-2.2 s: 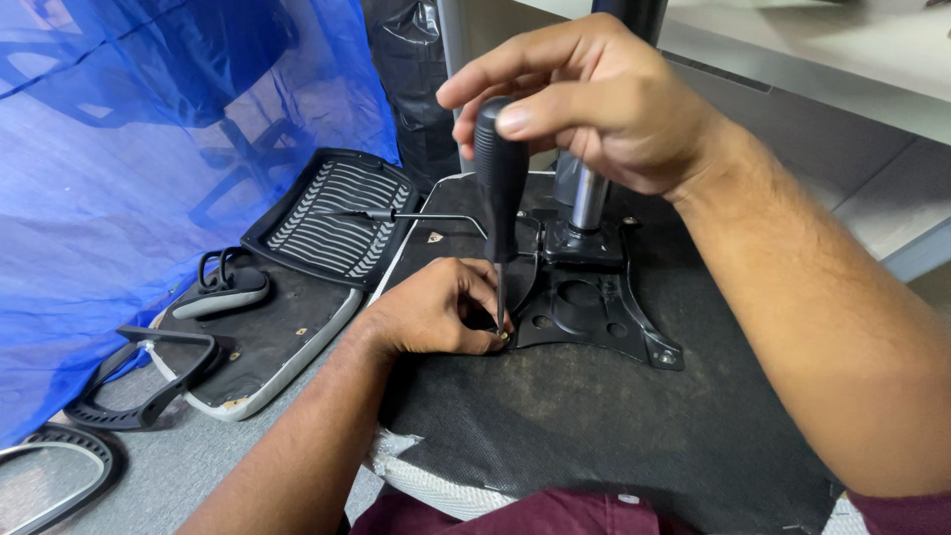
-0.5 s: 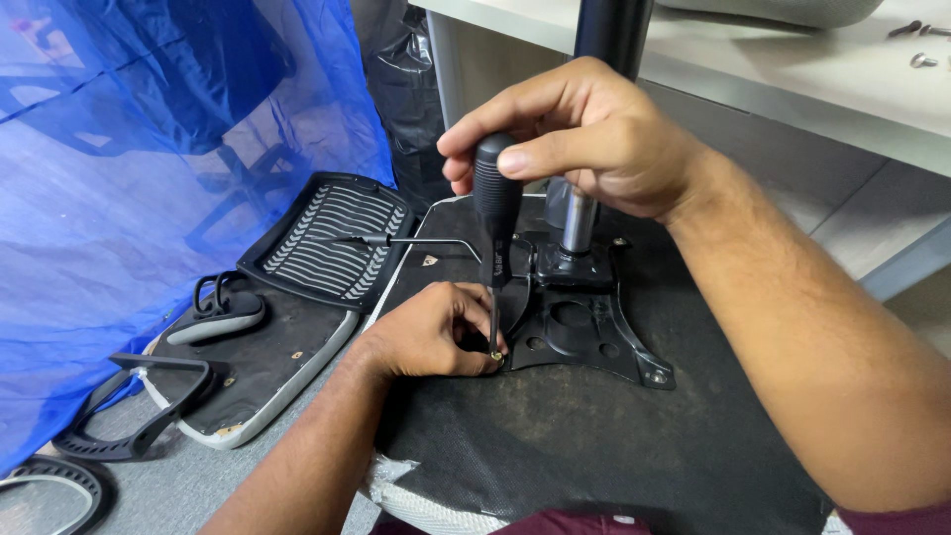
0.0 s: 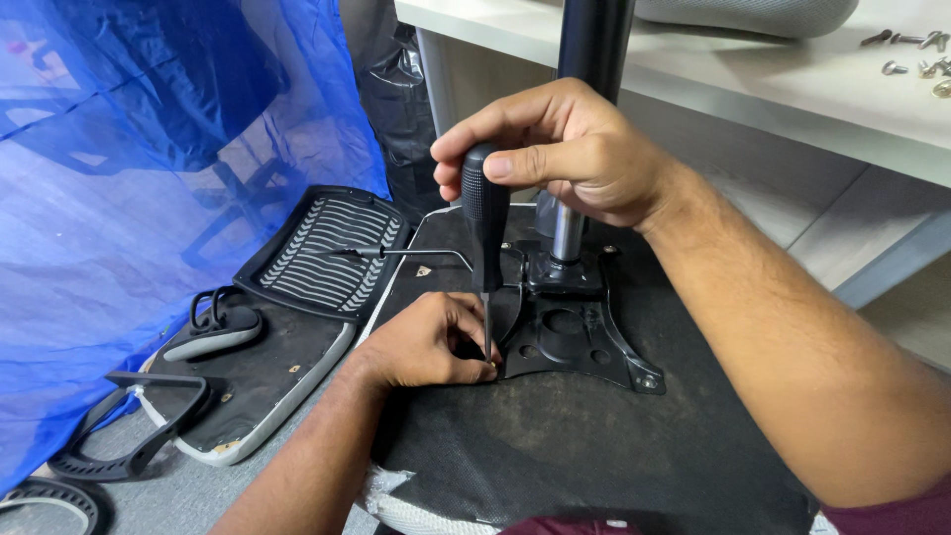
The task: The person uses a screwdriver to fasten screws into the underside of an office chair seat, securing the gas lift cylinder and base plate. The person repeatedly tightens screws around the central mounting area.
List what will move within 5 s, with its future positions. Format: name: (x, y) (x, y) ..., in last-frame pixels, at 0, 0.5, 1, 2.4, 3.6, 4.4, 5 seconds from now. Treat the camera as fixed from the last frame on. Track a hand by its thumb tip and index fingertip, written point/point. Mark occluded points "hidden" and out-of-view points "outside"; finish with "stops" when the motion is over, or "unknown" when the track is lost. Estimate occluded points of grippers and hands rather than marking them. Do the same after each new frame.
right hand: (486, 173)/(445, 149) (489, 198)/(451, 164) (494, 163)/(459, 150) (491, 170)/(441, 150) (449, 180)/(422, 164) (453, 172)/(420, 164) (445, 182)/(418, 169)

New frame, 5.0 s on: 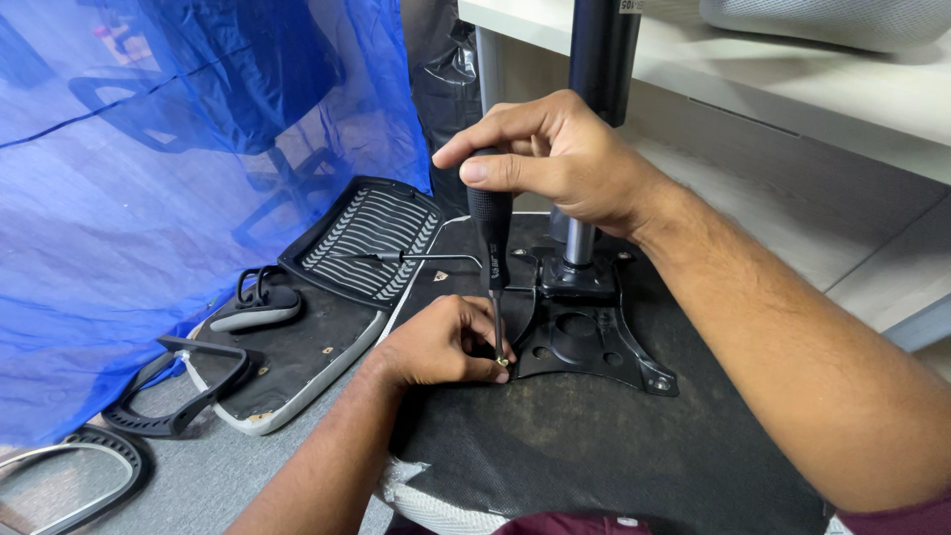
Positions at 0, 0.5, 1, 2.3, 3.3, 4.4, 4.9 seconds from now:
right hand: (472, 178)/(447, 165) (471, 181)/(450, 168) (471, 177)/(448, 173) (488, 166)/(455, 162) (482, 165)/(448, 156) (474, 165)/(444, 154) (495, 143)/(456, 142)

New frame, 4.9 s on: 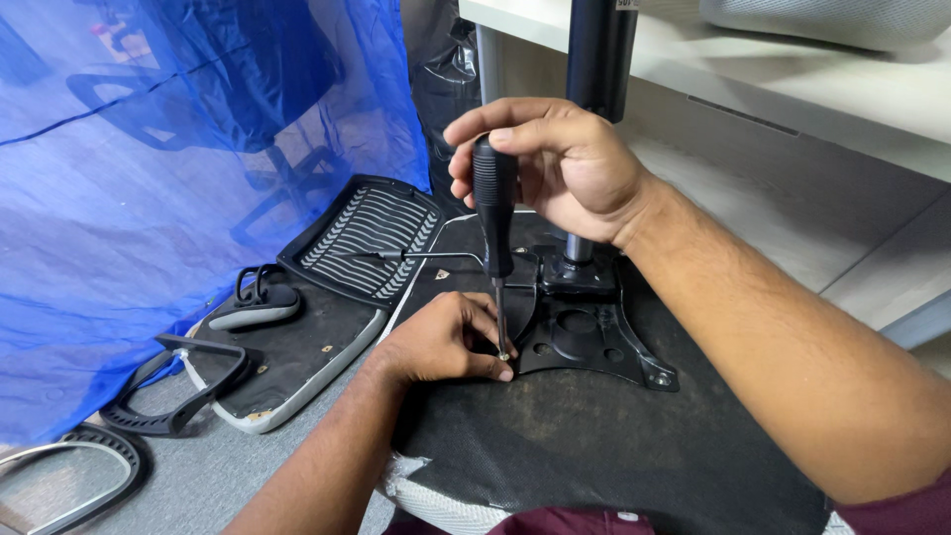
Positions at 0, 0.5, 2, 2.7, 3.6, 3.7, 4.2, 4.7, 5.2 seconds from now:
small metal screw: (504, 357) (503, 356) (502, 355) (498, 356) (506, 357) (505, 357) (510, 359) (497, 338) (477, 290)
left hand: (505, 381)/(510, 362) (507, 380)/(510, 363) (504, 377)/(505, 363) (505, 378)/(504, 363) (504, 380)/(505, 363) (504, 379)/(506, 362) (505, 375)/(510, 360) (490, 348)/(495, 338) (485, 297)/(480, 279)
right hand: (495, 138)/(455, 137) (503, 137)/(465, 139) (482, 154)/(442, 145) (462, 159)/(445, 141) (467, 153)/(446, 140) (478, 150)/(450, 136) (479, 146)/(447, 151) (475, 244)/(470, 254) (484, 307)/(486, 275)

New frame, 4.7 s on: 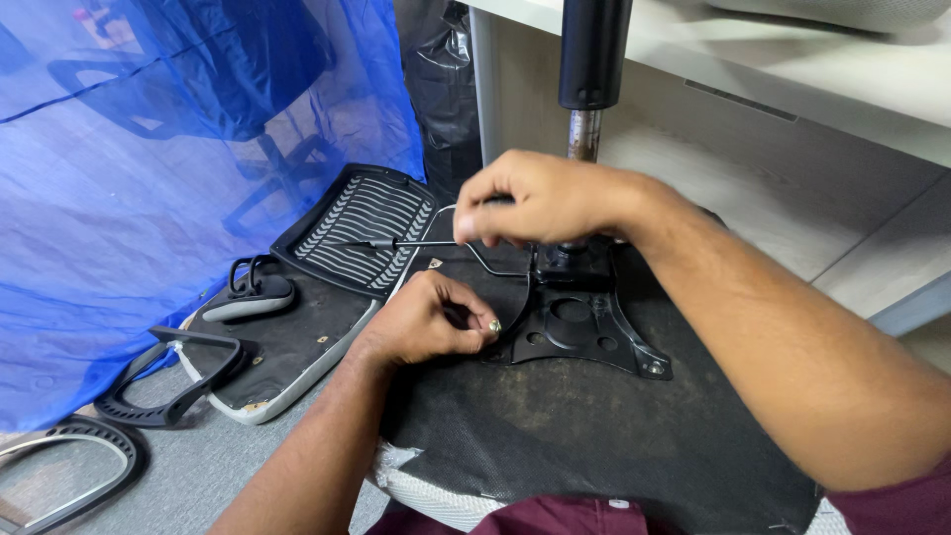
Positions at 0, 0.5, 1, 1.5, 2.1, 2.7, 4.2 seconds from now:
black-handled screwdriver: (501, 201) (491, 233) (497, 216) (617, 107) outside outside hidden
small metal screw: (493, 327) (472, 279) hidden hidden hidden hidden hidden
left hand: (487, 338)/(492, 327) (480, 286)/(476, 268) (473, 273)/(465, 252) (520, 338)/(514, 315) (523, 341)/(517, 318) (523, 342)/(517, 319) (463, 335)/(452, 296)
right hand: (469, 232)/(464, 243) (479, 297)/(481, 263) (486, 271)/(488, 251) (587, 183)/(586, 162) outside outside (528, 149)/(554, 118)

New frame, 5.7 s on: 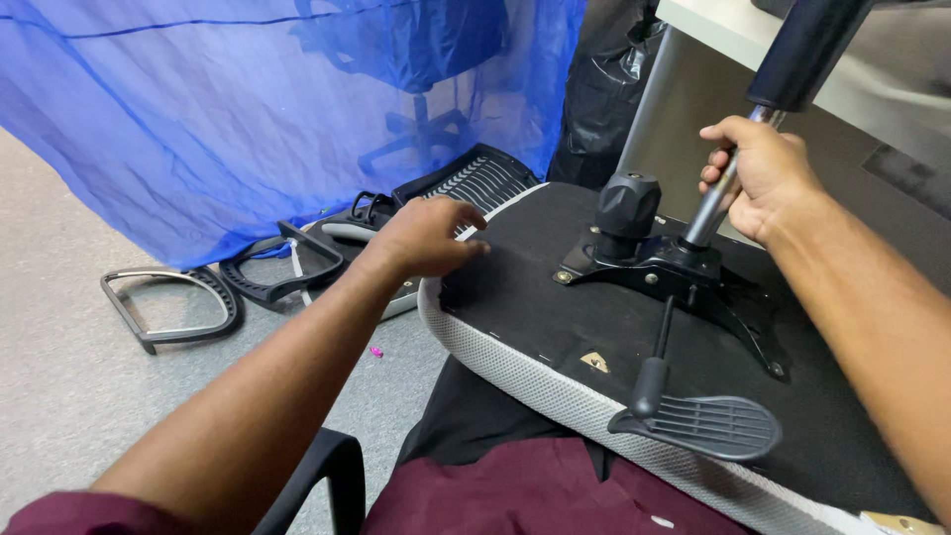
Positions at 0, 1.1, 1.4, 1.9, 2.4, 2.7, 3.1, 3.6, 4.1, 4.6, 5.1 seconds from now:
office chair seat with gas lift cylinder: (669, 327) (664, 323) (654, 324) (624, 344) (622, 340) (628, 344) (617, 348) (612, 361) (640, 367) (650, 364) (646, 377)
left hand: (486, 254)/(479, 226) (516, 384)/(439, 358) (562, 482)/(496, 427) (593, 331)/(600, 309) (481, 272)/(446, 238) (488, 309)/(447, 274) (484, 338)/(440, 296) (478, 360)/(448, 303) (642, 353)/(614, 280) (663, 355)/(637, 282) (672, 366)/(662, 294)
right hand: (708, 132)/(729, 139) (668, 122)/(678, 131) (660, 110)/(663, 122) (630, 115)/(650, 125) (634, 114)/(651, 124) (633, 116)/(644, 128) (633, 98)/(637, 124) (664, 113)/(664, 132) (657, 149)/(668, 136) (675, 162)/(680, 163) (693, 168)/(698, 174)

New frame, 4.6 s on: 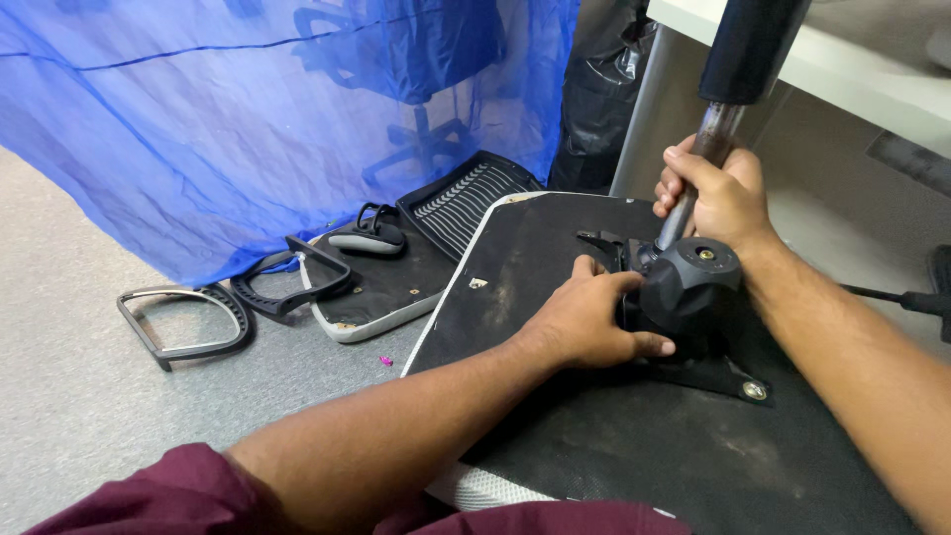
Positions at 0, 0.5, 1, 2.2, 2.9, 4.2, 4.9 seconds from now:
black-handled screwdriver: hidden hidden outside hidden (680, 181) (630, 228) (586, 230)
office chair seat with gas lift cylinder: (654, 364) (651, 377) (666, 396) (653, 390) stops
left hand: (663, 357)/(637, 280) (674, 369)/(663, 291) (672, 376)/(670, 306) (620, 348)/(668, 277) (573, 349)/(590, 338) (566, 359)/(574, 347) (564, 360)/(576, 352)
right hand: (671, 153)/(677, 153) (690, 158)/(697, 164) outside unknown

